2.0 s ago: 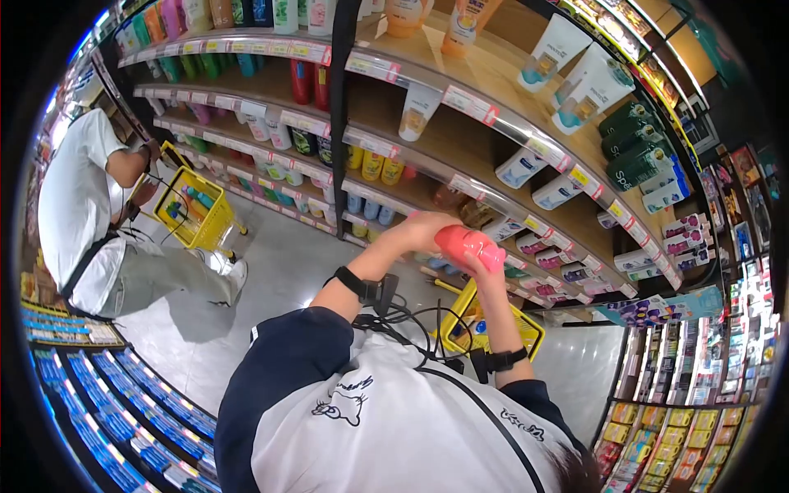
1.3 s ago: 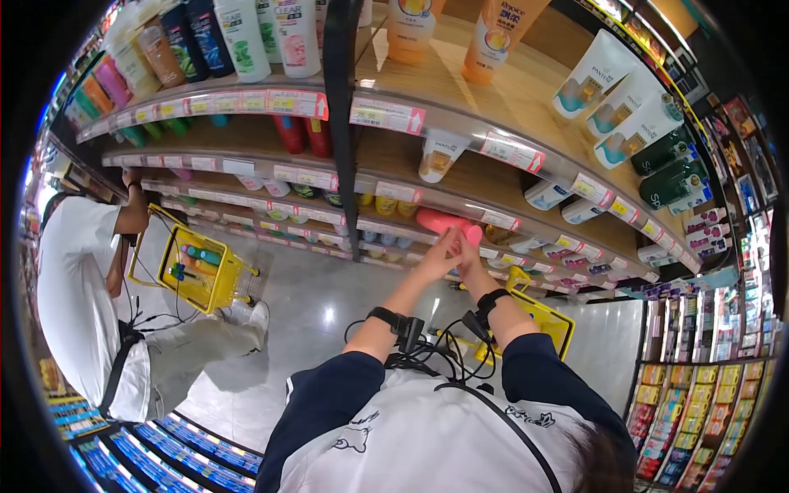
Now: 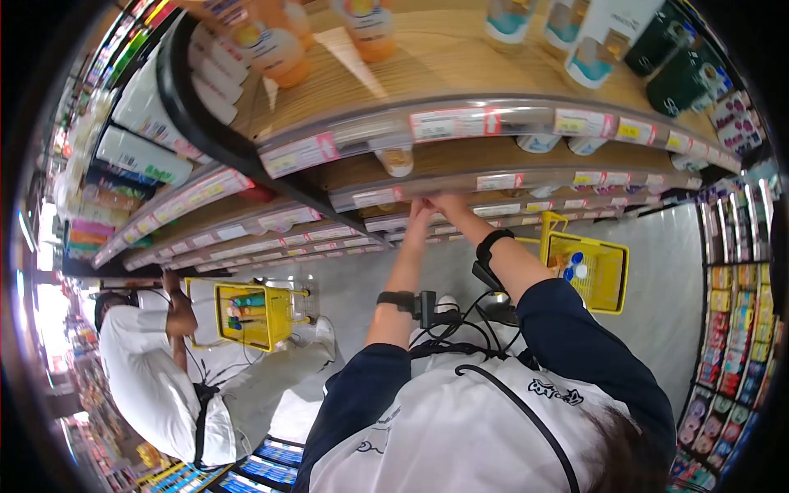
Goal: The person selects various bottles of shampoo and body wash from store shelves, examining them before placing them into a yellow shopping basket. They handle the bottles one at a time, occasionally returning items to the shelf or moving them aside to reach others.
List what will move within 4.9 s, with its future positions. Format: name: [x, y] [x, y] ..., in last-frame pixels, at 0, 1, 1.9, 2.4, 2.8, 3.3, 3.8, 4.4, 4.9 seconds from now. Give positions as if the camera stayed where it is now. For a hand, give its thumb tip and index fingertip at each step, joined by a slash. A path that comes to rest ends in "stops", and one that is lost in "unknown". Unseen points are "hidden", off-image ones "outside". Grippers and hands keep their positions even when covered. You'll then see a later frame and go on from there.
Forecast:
light blue bottle with white cap: hidden [587, 269] [606, 280] [694, 287] [700, 365] [655, 468] [634, 438] [547, 336] [463, 227]
left hand: [433, 208]/[431, 189] [579, 283]/[577, 283] [604, 286]/[607, 278] [665, 301]/[674, 271] [661, 416]/[664, 374] outside/[629, 455] [595, 463]/[598, 433] [513, 348]/[512, 327] [490, 258]/[479, 243]
right hand: [420, 191]/[427, 185] [585, 284]/[592, 280] [600, 282]/[608, 273] [709, 294]/[720, 275] [715, 392]/[701, 351] [670, 486]/[671, 451] [643, 453]/[654, 419] [566, 346]/[569, 321] [476, 223]/[483, 219]

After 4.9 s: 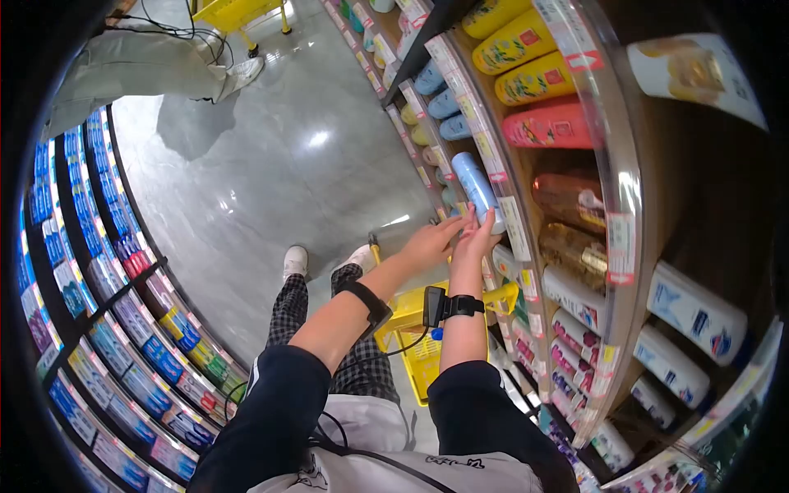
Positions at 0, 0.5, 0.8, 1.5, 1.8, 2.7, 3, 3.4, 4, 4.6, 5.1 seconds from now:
light blue bottle with white cap: [476, 190] [466, 155] [465, 156] [470, 165] stops
white Safeguard bottle with lavender label: [450, 325] [450, 325] [450, 325] [450, 325] [450, 325] [391, 268] [398, 267] [419, 336] outside outside outside
yellow shopping basket cart: [432, 345] [432, 345] [432, 345] [442, 347] [429, 333] [388, 296] [400, 311] stops
left hand: [450, 248]/[467, 223] [458, 229]/[462, 206] [433, 240]/[434, 222] [421, 325]/[412, 319] [384, 310]/[379, 307] [308, 247]/[304, 235] [327, 261]/[323, 237] [419, 379]/[445, 351] outside outside outside
right hand: [493, 208]/[494, 215] [479, 157]/[487, 159] [471, 157]/[480, 158] [462, 304]/[488, 309] [417, 280]/[436, 285] [395, 288]/[402, 269] [404, 281]/[404, 273] [439, 394]/[461, 380] outside outside outside

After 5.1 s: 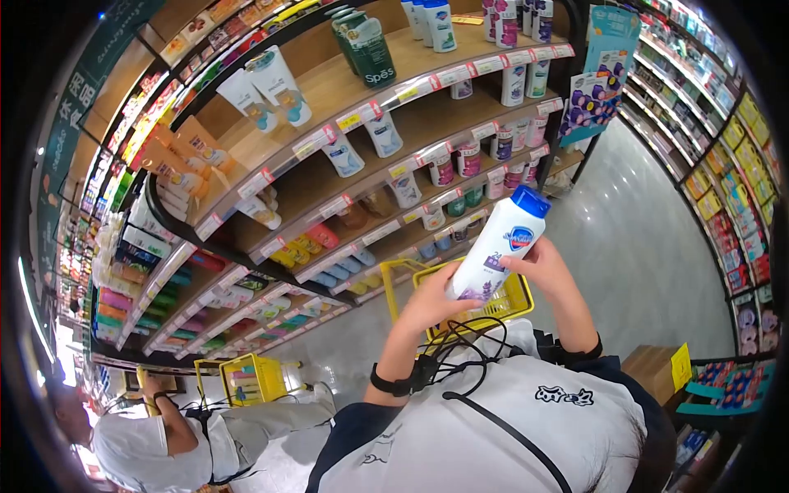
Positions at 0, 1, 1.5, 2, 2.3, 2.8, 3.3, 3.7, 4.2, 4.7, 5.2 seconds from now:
white Safeguard bottle with lavender label: [499, 246] [496, 93] [474, 90] stops
white Safeguard bottle with blue label: [450, 310] [450, 310] [450, 310] [450, 310] [450, 310] [450, 310] [463, 303] [464, 272] [434, 199] [439, 243] [435, 208]
left hand: [479, 307]/[473, 267] [476, 118]/[464, 97] [484, 110]/[461, 90] [476, 123]/[469, 111] [445, 218]/[446, 212] [460, 318]/[456, 319] [463, 316]/[464, 315] [458, 276]/[449, 263] [441, 237]/[416, 202] [425, 305]/[442, 259] [431, 268]/[440, 226]
right hand: [502, 259]/[506, 232] [484, 106]/[492, 99] [462, 81]/[470, 73] [463, 86]/[468, 79] [484, 122]/[496, 109] [468, 304]/[466, 291] [452, 305]/[454, 300] [465, 275]/[451, 261] [431, 191]/[441, 150] [464, 236]/[392, 193] [425, 222]/[434, 178]

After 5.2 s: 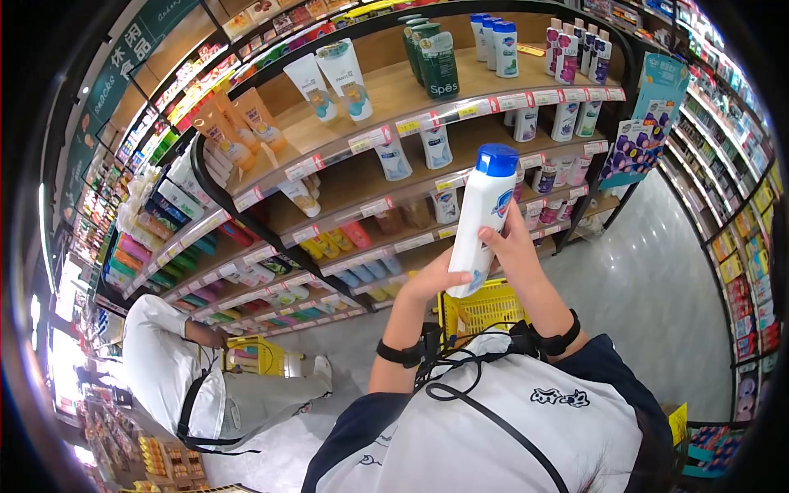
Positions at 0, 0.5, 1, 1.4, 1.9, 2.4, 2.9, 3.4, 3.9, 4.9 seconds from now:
white Safeguard bottle with blue label: [482, 222] [475, 209] [499, 206] [498, 198] [520, 184] [522, 151] [501, 136] [491, 126] [480, 136] [481, 132]
left hand: [471, 277]/[483, 241] [450, 252]/[489, 238] [486, 235]/[503, 235] [488, 225]/[503, 229] [508, 202]/[508, 203] [510, 176]/[494, 154] [513, 153]/[485, 131] [505, 129]/[478, 110] [496, 152]/[480, 144] [468, 308]/[470, 310]
right hand: [474, 231]/[488, 193] [493, 206]/[486, 187] [515, 200]/[509, 197] [516, 190]/[507, 185] [528, 187]/[526, 174] [527, 156]/[526, 146] [506, 143]/[504, 128] [492, 123]/[490, 118] [483, 127]/[481, 118] [508, 291]/[505, 288]

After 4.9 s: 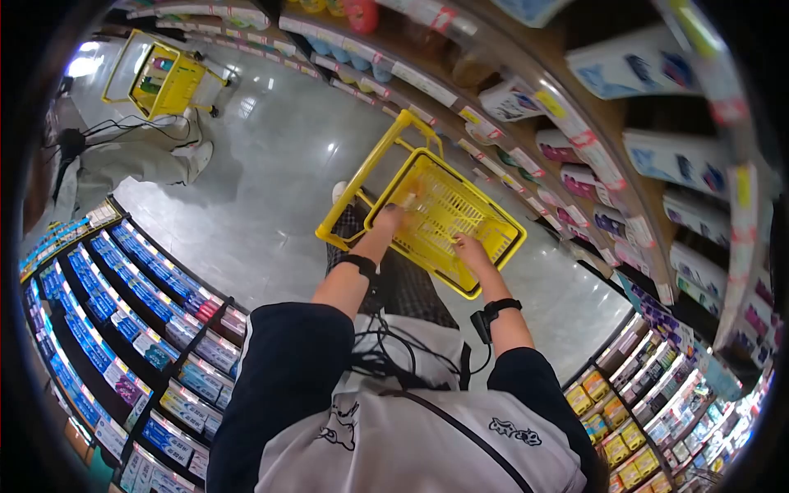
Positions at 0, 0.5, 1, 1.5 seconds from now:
left hand: [401, 207]/[402, 208] [401, 239]/[397, 220] [411, 252]/[410, 246] [398, 258]/[398, 250]
right hand: [452, 246]/[454, 236] [400, 215]/[402, 210] [413, 249]/[415, 244] [402, 246]/[406, 248]

